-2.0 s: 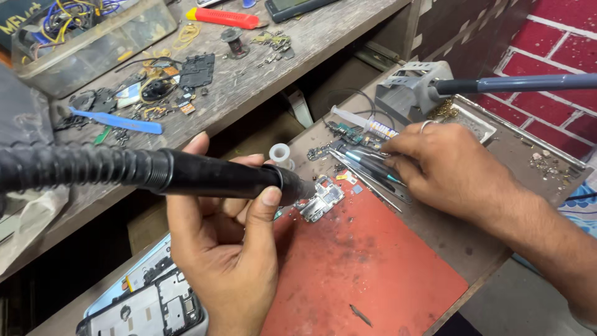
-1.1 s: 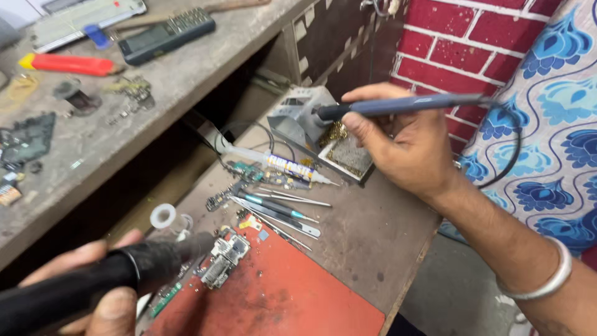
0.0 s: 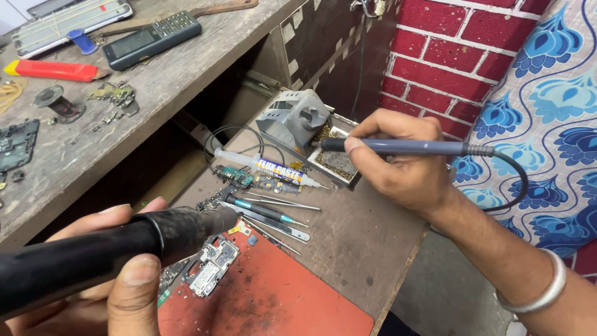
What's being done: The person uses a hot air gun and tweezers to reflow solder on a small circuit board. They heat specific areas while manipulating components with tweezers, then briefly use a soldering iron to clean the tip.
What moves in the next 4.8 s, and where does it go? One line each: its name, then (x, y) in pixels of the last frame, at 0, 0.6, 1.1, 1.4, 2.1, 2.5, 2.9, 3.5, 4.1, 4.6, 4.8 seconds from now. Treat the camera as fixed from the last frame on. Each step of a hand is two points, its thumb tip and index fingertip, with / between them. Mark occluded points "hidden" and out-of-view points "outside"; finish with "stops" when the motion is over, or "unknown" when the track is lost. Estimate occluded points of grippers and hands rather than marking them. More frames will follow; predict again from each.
black hot air gun: (98, 257) (81, 272) (62, 271) (66, 270) (121, 176) (135, 172) (145, 175) stops
blue-grey soldering iron: (389, 147) (385, 141) (384, 139) (378, 143) (377, 147) (375, 144) (374, 141) (372, 143) (377, 145) stops
left hand: (152, 236)/(117, 220) (137, 251)/(26, 233) (145, 244)/outside (144, 244)/outside (192, 168)/(88, 148) (208, 164)/(116, 146) (209, 167)/(123, 153) (209, 171)/(119, 154) (209, 169)/(120, 156) (212, 170)/(119, 152) (212, 172)/(121, 156)
right hand: (353, 138)/(352, 140) (349, 135)/(345, 132) (349, 135)/(344, 130) (346, 138)/(342, 129) (344, 148)/(337, 133) stops

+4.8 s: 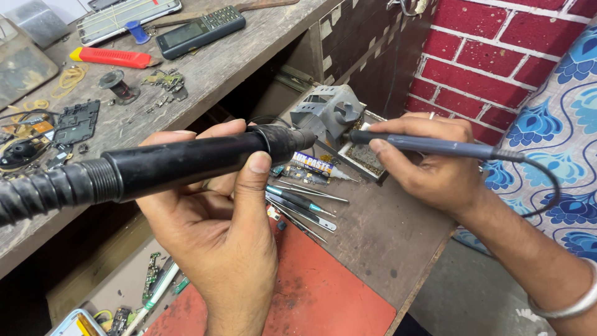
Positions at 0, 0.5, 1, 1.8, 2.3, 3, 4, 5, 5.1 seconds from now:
black hot air gun: (201, 158) (202, 158) (194, 156) (194, 155) (194, 155) (188, 153) (186, 155) (193, 155) (193, 155)
blue-grey soldering iron: (412, 144) (416, 146) (415, 146) (419, 145) (418, 144) (449, 118) (410, 151) stops
left hand: (258, 157)/(181, 136) (260, 158)/(184, 136) (258, 155)/(169, 117) (259, 152)/(169, 115) (260, 152)/(171, 112) (255, 152)/(164, 115) (254, 153)/(163, 115) (259, 155)/(172, 116) (260, 155)/(172, 115)
right hand: (379, 142)/(374, 129) (380, 140)/(374, 129) (378, 141)/(373, 130) (383, 140)/(377, 132) (385, 137)/(380, 129) (433, 111)/(423, 119) (376, 145)/(372, 135) (379, 141)/(373, 128) (379, 140)/(375, 131)

